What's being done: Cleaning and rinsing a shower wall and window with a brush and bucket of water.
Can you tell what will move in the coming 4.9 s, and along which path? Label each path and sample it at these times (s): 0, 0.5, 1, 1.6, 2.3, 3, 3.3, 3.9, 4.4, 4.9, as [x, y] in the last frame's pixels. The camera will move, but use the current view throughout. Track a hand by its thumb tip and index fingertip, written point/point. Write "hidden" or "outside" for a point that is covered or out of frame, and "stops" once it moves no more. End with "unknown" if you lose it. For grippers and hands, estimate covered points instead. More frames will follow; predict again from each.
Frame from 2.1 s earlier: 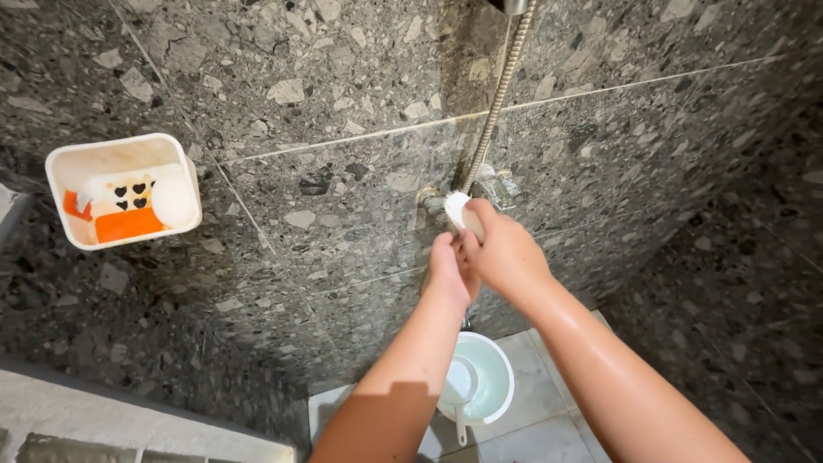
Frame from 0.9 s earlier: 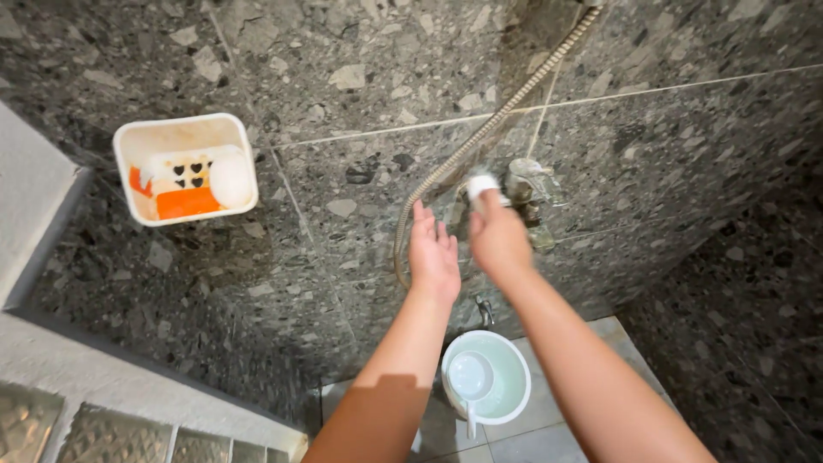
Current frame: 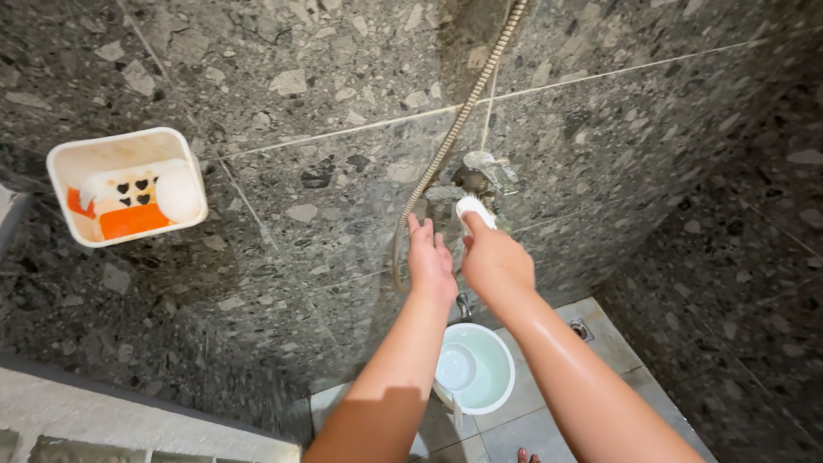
white scrub brush: [477, 216] [503, 220] [470, 180] [484, 179] [560, 145] [545, 193] [618, 173] [565, 185] [691, 145] [794, 104]
metal shower hose: [422, 186] [434, 199] [432, 201] [436, 203] [484, 207] [489, 170] stops
left hand: [428, 226]/[411, 217] [448, 230]/[426, 225] [438, 232]/[416, 227] [429, 233]/[445, 215] [481, 259]/[473, 249] [517, 258]/[511, 249] [512, 249]/[509, 241] [526, 238]/[515, 238] [596, 200]/[583, 197] [656, 185]/[640, 184]
right hand: [469, 241]/[467, 219] [513, 237]/[505, 214] [482, 181]/[473, 173] [482, 228]/[477, 214] [550, 161]/[581, 150] [543, 205]/[562, 203] [612, 177]/[628, 181] [563, 196]/[573, 193] [684, 150]/[693, 156] [782, 102]/[780, 113]

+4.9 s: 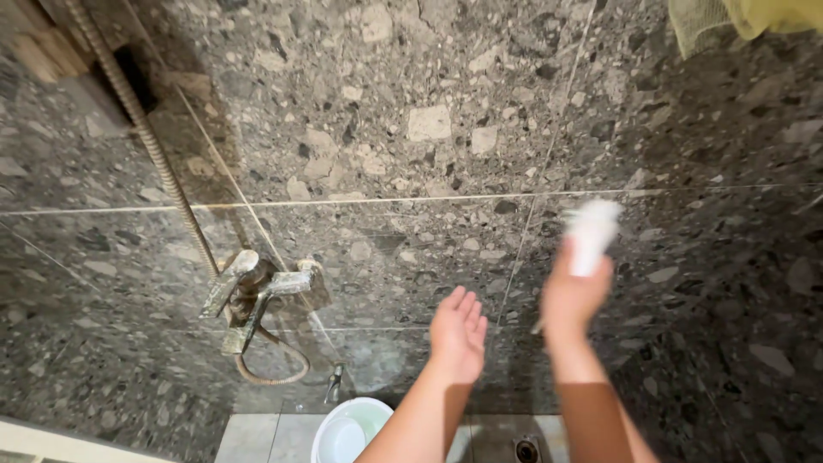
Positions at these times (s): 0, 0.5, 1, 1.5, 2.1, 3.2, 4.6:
white scrub brush: [588, 244] [603, 223] [527, 192] [292, 197] [481, 170] [642, 229] [563, 242]
left hand: [458, 294]/[464, 286] [454, 265]/[462, 260] [427, 237]/[439, 226] [274, 239]/[288, 215] [322, 230]/[338, 211] [572, 255]/[583, 244] [482, 311]/[491, 303]
right hand: [569, 239]/[579, 250] [579, 226]/[605, 235] [502, 194]/[521, 204] [278, 215]/[318, 203] [459, 169]/[482, 179] [624, 233]/[646, 243] [546, 247]/[575, 256]

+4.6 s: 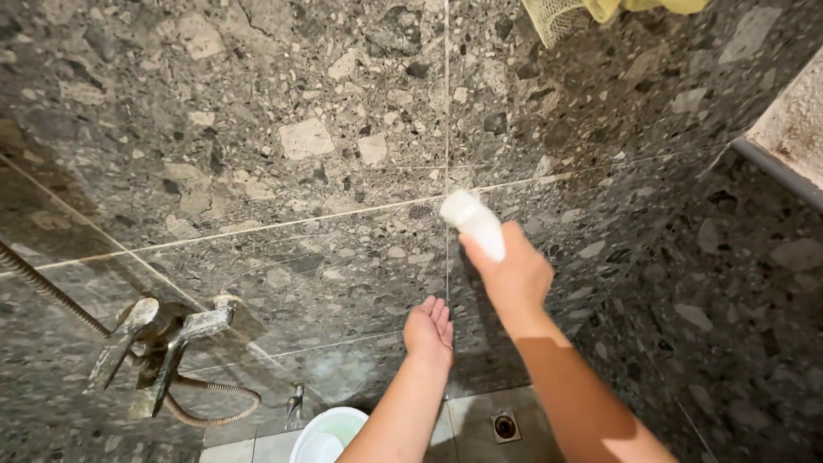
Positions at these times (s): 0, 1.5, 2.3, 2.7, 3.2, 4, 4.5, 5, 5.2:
white scrub brush: [481, 231] [384, 279] [285, 271] [285, 314] [276, 346] [286, 310] [324, 305] [357, 307] [371, 294]
left hand: [424, 307]/[434, 296] [368, 315]/[380, 302] [289, 340]/[303, 322] [267, 359]/[283, 340] [250, 381]/[266, 367] [272, 371]/[287, 356] [305, 368]/[316, 354] [337, 354]/[347, 339] [353, 350]/[362, 335]
right hand: [463, 240]/[496, 244] [379, 295]/[406, 280] [275, 287]/[307, 274] [278, 328]/[306, 315] [266, 356]/[292, 343] [273, 318]/[305, 316] [306, 321]/[335, 311] [348, 321]/[372, 311] [362, 306]/[389, 301]

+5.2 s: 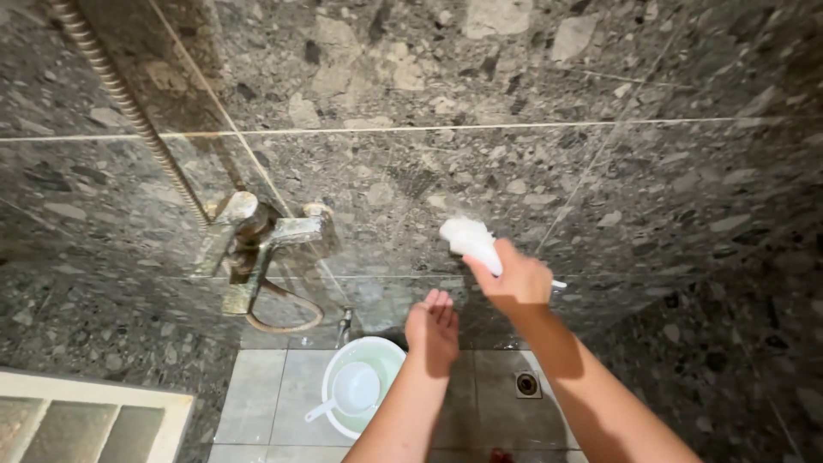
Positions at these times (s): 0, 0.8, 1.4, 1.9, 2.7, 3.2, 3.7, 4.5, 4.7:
white scrub brush: [478, 248] [556, 267] [571, 276] [661, 205] [583, 257] [665, 234] [782, 181] [723, 224] [713, 241]
left hand: [428, 305]/[437, 292] [493, 293]/[500, 280] [509, 301]/[513, 288] [538, 276]/[551, 265] [538, 245]/[548, 235] [582, 234]/[591, 225] [590, 237]/[590, 229] [598, 263]/[599, 252] [586, 259]/[585, 249]
right hand: [469, 259]/[497, 259] [553, 279]/[569, 264] [570, 286]/[588, 276] [652, 206]/[653, 214] [601, 257]/[560, 268] [691, 235]/[647, 244] [817, 176]/[753, 193] [741, 219]/[711, 231] [720, 235]/[692, 251]

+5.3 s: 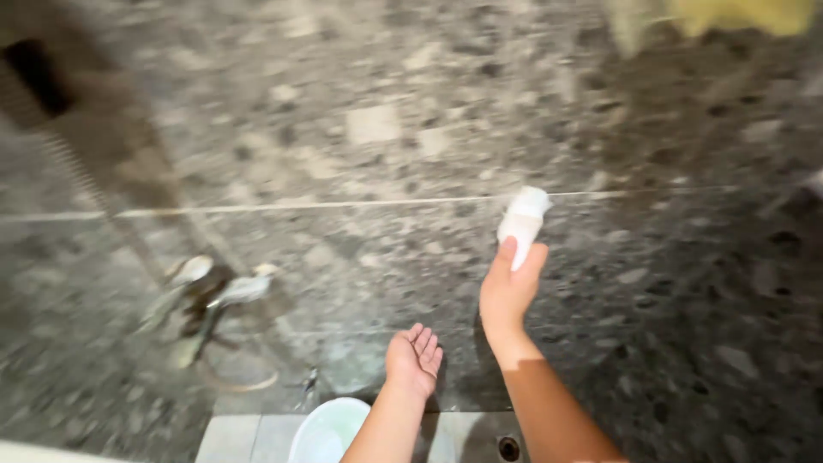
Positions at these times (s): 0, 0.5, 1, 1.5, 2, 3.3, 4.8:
white scrub brush: [521, 229] [282, 224] [306, 336] [286, 397] [244, 442] [287, 421] outside
white plastic water dipper: [334, 438] [334, 438] [334, 438] [334, 438] [334, 438] [353, 393] [3, 374]
left hand: [413, 333]/[423, 324] [285, 351]/[302, 337] [259, 392]/[272, 381] [270, 439]/[276, 431] outside [293, 451]/[289, 438] outside
right hand: [512, 240]/[518, 252] [271, 233]/[304, 232] [301, 336]/[306, 345] [293, 393]/[291, 399] [304, 441]/[310, 441] [367, 417]/[361, 410] [30, 363]/[32, 338]

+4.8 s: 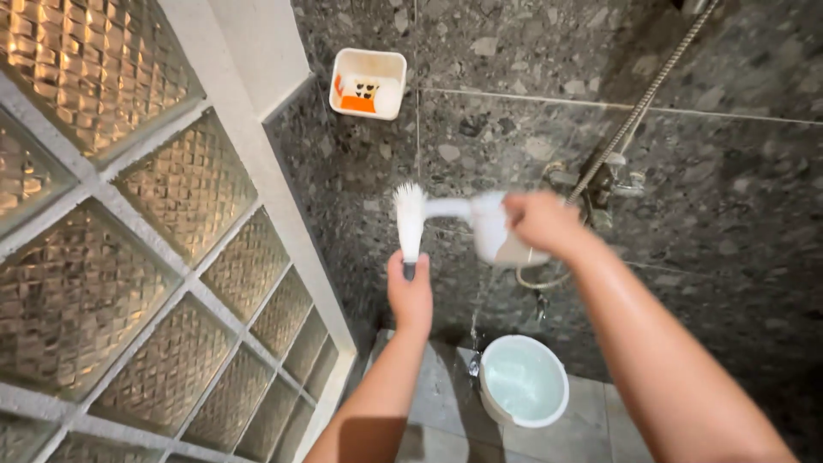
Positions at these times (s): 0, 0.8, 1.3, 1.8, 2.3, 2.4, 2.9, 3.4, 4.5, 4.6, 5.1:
white scrub brush: [410, 231] [389, 284] [360, 287] [371, 312] [393, 312] [404, 312] [475, 340] [506, 336] [459, 363] [460, 365] [464, 370]
white plastic water dipper: [499, 228] [460, 333] [426, 208] [471, 364] [491, 244] [502, 245] [570, 406] [706, 219] [555, 385] [547, 388] [529, 379]
left hand: [423, 256]/[411, 252] [404, 311]/[395, 306] [380, 311]/[368, 306] [388, 336]/[377, 332] [405, 331]/[394, 330] [414, 333]/[403, 330] [479, 368]/[477, 358] [514, 362]/[508, 354] [466, 381]/[462, 376] [466, 385]/[461, 377] [466, 391]/[465, 381]
right hand: [513, 225]/[502, 211] [466, 322]/[463, 312] [437, 232]/[436, 226] [476, 353]/[476, 344] [500, 262]/[501, 256] [514, 277]/[514, 271] [584, 397]/[585, 394] [753, 208]/[732, 189] [572, 392]/[572, 391] [561, 389]/[565, 395] [522, 392]/[537, 386]

